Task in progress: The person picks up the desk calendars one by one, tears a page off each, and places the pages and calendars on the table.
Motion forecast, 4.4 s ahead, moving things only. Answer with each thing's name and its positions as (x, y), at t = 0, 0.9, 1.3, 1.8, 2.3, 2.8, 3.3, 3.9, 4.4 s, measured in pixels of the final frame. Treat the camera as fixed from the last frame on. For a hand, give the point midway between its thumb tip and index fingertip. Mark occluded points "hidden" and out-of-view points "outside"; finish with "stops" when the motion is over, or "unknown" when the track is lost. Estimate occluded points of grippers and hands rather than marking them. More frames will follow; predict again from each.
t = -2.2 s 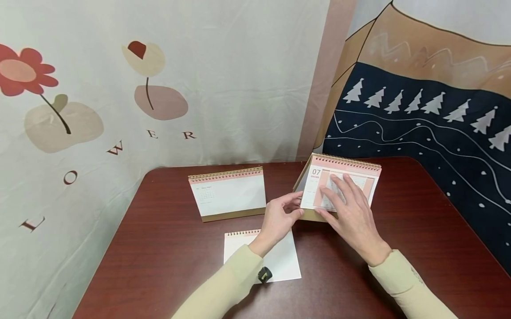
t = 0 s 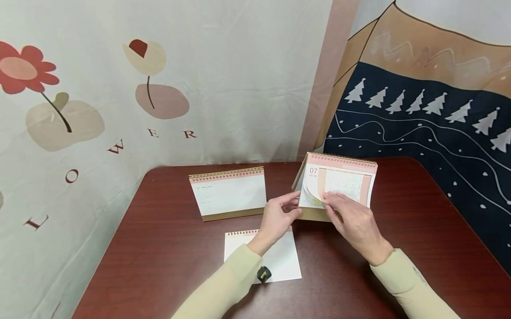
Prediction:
July (07) calendar page: (339, 183) (341, 184) (342, 183) (343, 180) (343, 180) (349, 177) (355, 172) (347, 173) (350, 169)
right hand: (318, 204) (319, 209) (324, 202) (336, 193) (351, 182) (363, 175) (373, 166) (364, 172) (365, 173)

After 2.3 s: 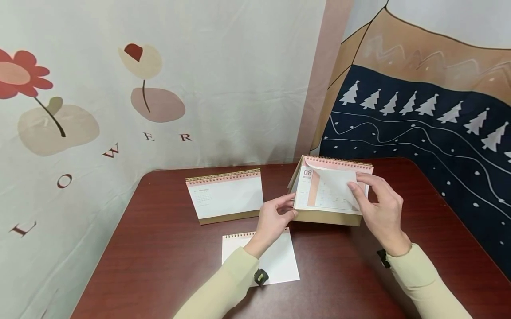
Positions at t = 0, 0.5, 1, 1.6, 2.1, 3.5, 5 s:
pink and white spiral desk calendar: (331, 191) (331, 192) (332, 193) (329, 192) (328, 193) (329, 205) (332, 202)
July (07) calendar page: (339, 181) (344, 178) (350, 173) (343, 174) (346, 170) (350, 171) (361, 162)
left hand: (290, 203) (290, 204) (290, 205) (289, 205) (287, 205) (281, 215) (283, 210)
right hand: (347, 182) (358, 175) (368, 166) (359, 173) (361, 174) (364, 155) (375, 141)

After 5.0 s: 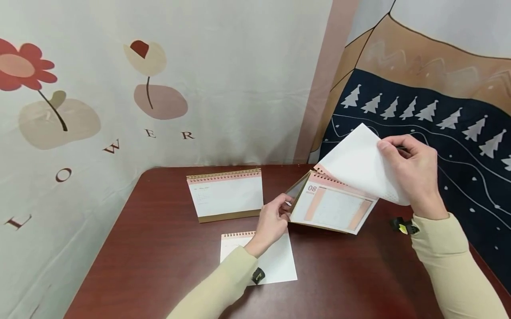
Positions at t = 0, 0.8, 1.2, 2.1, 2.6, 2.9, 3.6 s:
right hand: (376, 144) (380, 143) (385, 138) (378, 153) (378, 146) stops

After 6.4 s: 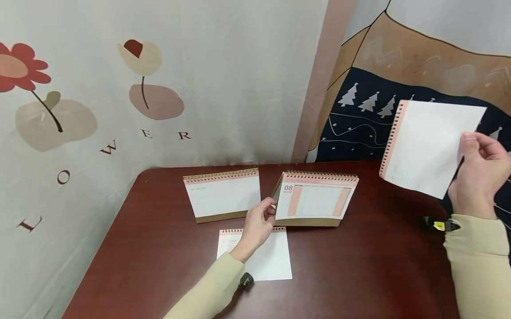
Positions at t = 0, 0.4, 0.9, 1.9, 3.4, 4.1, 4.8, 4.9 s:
July (07) calendar page: (431, 147) (409, 160) (392, 175) (347, 206) (330, 239) (329, 248) (328, 244) (328, 244)
right hand: (462, 131) (436, 143) (413, 162) (357, 205) (316, 258) (312, 274) (308, 285) (309, 286)

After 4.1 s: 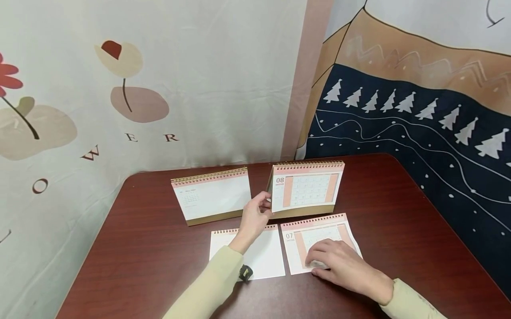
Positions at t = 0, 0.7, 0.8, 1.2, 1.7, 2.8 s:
right hand: (304, 270) (301, 281) (301, 282) (302, 282) (335, 199) (335, 168)

